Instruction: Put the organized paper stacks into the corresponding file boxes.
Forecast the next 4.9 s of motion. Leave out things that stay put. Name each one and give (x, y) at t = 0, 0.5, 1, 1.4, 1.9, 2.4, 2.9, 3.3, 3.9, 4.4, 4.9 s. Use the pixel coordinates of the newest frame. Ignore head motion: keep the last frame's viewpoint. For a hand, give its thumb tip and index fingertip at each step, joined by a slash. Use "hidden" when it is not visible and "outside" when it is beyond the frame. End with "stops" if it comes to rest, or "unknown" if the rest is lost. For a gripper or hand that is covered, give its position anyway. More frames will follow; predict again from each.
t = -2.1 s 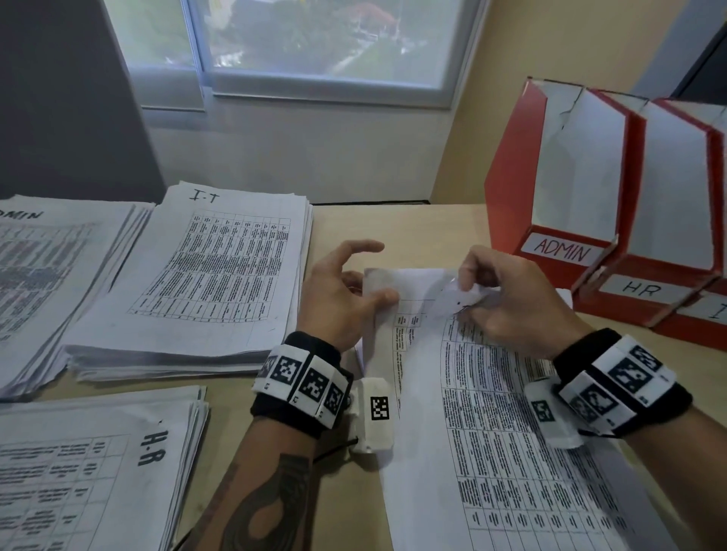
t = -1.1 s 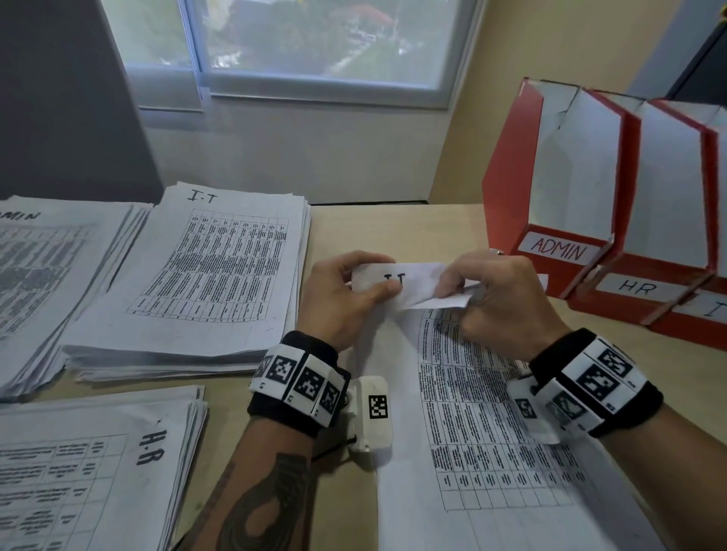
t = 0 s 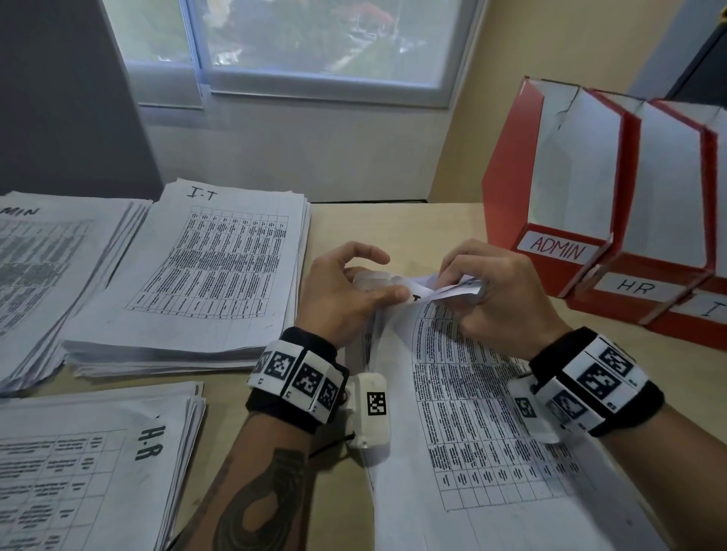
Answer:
thin paper stack marked IT: (483, 409) (478, 405) (475, 404) (479, 405) (478, 409) (472, 409) (478, 410) (480, 417) (512, 437) (514, 444) (513, 454)
left hand: (413, 295)/(387, 262) (368, 279)/(389, 267) (396, 274)/(396, 275) (376, 296)/(388, 264) (386, 283)/(393, 273) (412, 303)/(403, 267) (387, 280)/(377, 233) (397, 261)/(411, 267) (378, 316)/(366, 290) (385, 291)/(384, 284) (408, 305)/(391, 297)
right hand: (446, 296)/(446, 294) (456, 287)/(450, 290) (446, 293)/(441, 281) (461, 310)/(463, 301) (442, 310)/(426, 269) (448, 308)/(450, 296) (470, 304)/(470, 300) (457, 307)/(449, 278) (494, 329)/(495, 323) (491, 320)/(488, 323) (477, 332)/(477, 310)

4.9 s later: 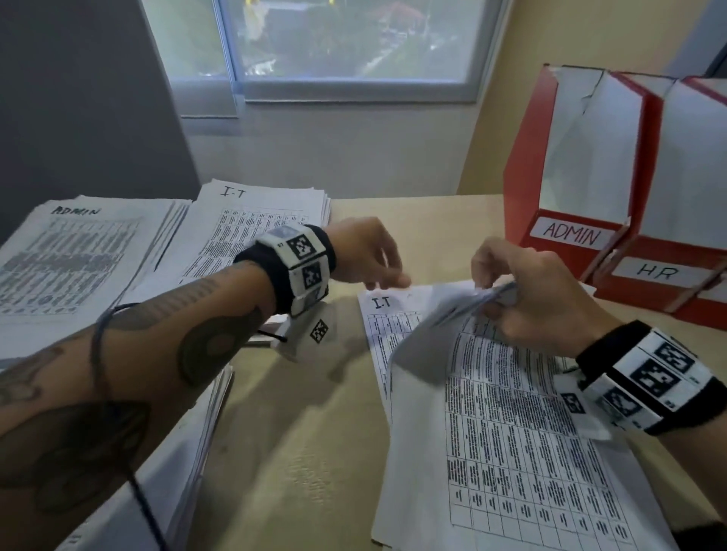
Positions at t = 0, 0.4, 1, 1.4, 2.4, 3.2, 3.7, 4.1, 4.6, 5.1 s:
thin paper stack marked IT: (511, 426) (514, 420) (506, 423) (503, 416) (506, 428) (497, 417) (462, 289) (586, 116) (526, 155) (491, 189)
left hand: (413, 287)/(399, 280) (385, 302)/(374, 289) (422, 262)/(424, 273) (386, 301)/(371, 285) (397, 327)/(385, 302) (393, 283)/(388, 275) (447, 247)/(414, 235) (543, 67)/(512, 51) (458, 174)/(442, 172) (439, 211)/(426, 227)
right hand: (480, 313)/(476, 290) (481, 315)/(473, 317) (481, 315)/(472, 300) (472, 320)/(464, 315) (466, 316)/(466, 310) (484, 333)/(490, 318) (487, 150)/(530, 63) (675, 47)/(713, 41) (598, 181)/(611, 141) (531, 206)/(543, 186)

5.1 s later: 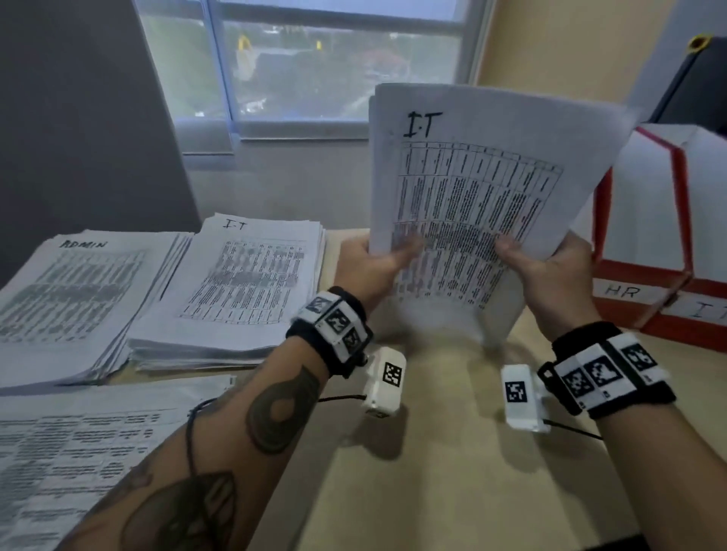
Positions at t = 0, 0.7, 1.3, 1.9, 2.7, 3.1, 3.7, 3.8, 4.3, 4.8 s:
thin paper stack marked IT: (466, 222) (249, 280) (249, 283) (257, 281) (465, 173) (457, 220) (466, 224) (465, 221) (471, 175) (452, 238)
thick paper stack marked IT: (236, 290) (236, 290) (133, 331) (158, 337) hidden hidden hidden hidden hidden hidden
left hand: (423, 240)/(412, 254) (209, 280)/(184, 256) (206, 312)/(186, 291) (209, 318)/(190, 297) (427, 172)/(408, 184) (435, 242)/(413, 235) (436, 228)/(404, 217) (438, 231)/(409, 224) (501, 120)/(497, 39) (359, 195)/(341, 175)
right hand: (501, 235)/(509, 219) (300, 282)/(305, 271) (277, 277)/(298, 265) (292, 280)/(308, 275) (504, 201)/(524, 171) (507, 218)/(521, 197) (504, 213)/(533, 195) (495, 213)/(515, 203) (486, 171)/(527, 158) (537, 261)/(550, 230)

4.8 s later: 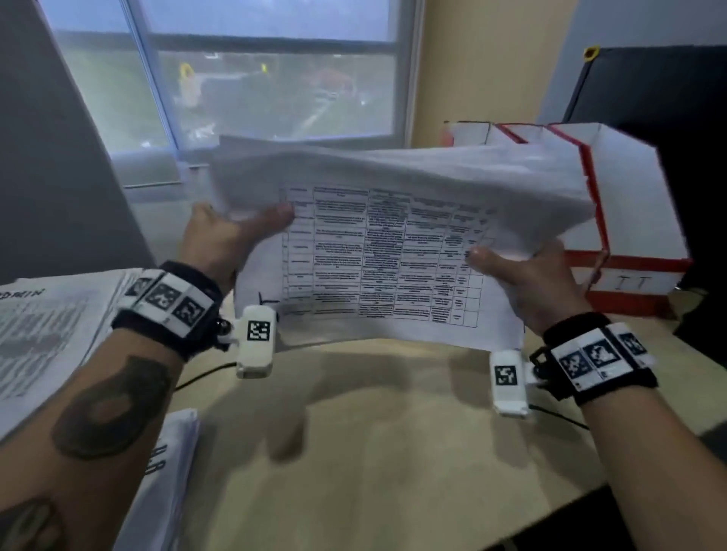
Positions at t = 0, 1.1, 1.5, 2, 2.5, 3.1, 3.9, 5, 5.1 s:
thin paper stack marked IT: (392, 244) (400, 279) (408, 286) (396, 221) (416, 186) (411, 229) (398, 242) (485, 269) (505, 263)
left hand: (296, 214)/(280, 196) (336, 237)/(315, 232) (324, 261)/(303, 241) (374, 178)/(352, 161) (375, 168)/(343, 163) (373, 218)/(345, 212) (370, 216)/(352, 203) (436, 237)/(433, 241) (460, 233)/(450, 235)
right hand: (471, 257)/(480, 228) (479, 274)/(487, 240) (493, 268)/(502, 235) (466, 231)/(530, 159) (456, 171)/(475, 148) (447, 190)/(529, 132) (394, 170)/(335, 60) (528, 295)/(512, 216) (551, 287)/(543, 190)

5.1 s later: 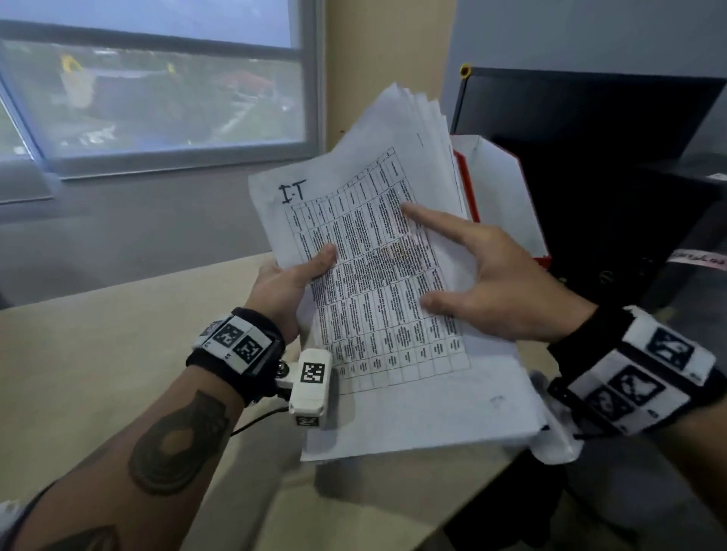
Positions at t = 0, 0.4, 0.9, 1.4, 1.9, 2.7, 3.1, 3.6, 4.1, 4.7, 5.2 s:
thin paper stack marked IT: (381, 278) (557, 112) (514, 166) (508, 168) (505, 202) hidden hidden hidden hidden hidden hidden
paper stack marked HR: outside outside outside outside outside outside hidden outside (152, 239) (128, 276) (128, 276)
left hand: (336, 250)/(334, 251) (306, 399)/(305, 328) (300, 395)/(308, 325) (302, 396)/(309, 323) (298, 396)/(306, 327) outside outside (55, 512)/(34, 492) (112, 229)/(79, 218) (93, 259)/(91, 259) (137, 294)/(126, 288)
right hand: (417, 302)/(402, 206) (570, 91)/outside (519, 152)/(493, 97) (508, 143)/(485, 100) (471, 186)/(479, 150) outside outside (157, 405)/(131, 351) (216, 190)/(268, 168) (237, 254)/(261, 217) (234, 262)/(248, 241)

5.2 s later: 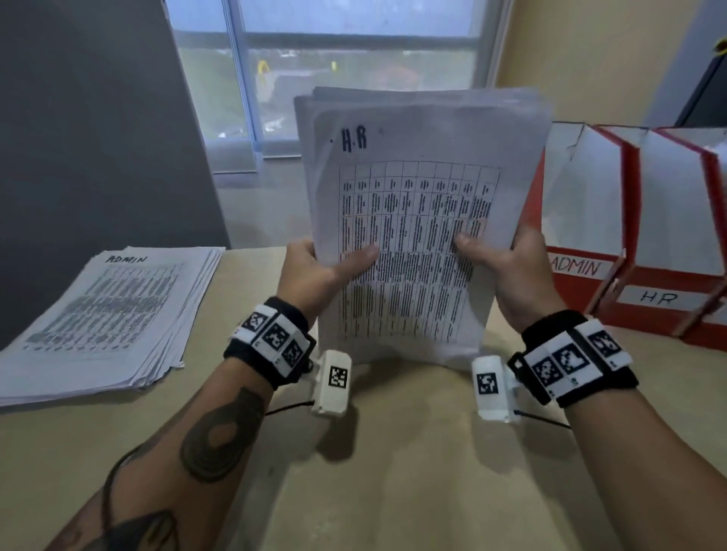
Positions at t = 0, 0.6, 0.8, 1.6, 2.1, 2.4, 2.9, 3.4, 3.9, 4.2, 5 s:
paper stack marked HR: (415, 233) (437, 230) (439, 213) (429, 287) (473, 200) (510, 185) (520, 221) outside (684, 187) (679, 208) hidden
left hand: (384, 251)/(365, 246) (350, 227)/(309, 204) (353, 219)/(339, 206) (355, 250)/(321, 224) (416, 160)/(397, 161) (455, 183)/(437, 182) (465, 248)/(436, 246) (436, 372)/(426, 315) (432, 366)/(428, 311) (431, 373)/(425, 313) (58, 319)/(14, 334)
right hand: (455, 238)/(466, 221) (534, 238)/(548, 207) (533, 234)/(544, 201) (509, 276)/(513, 249) (558, 172)/(588, 143) (533, 200)/(556, 180) (559, 245)/(599, 133) outside (692, 150)/(675, 120) (672, 172)/(681, 154) (166, 363)/(163, 324)

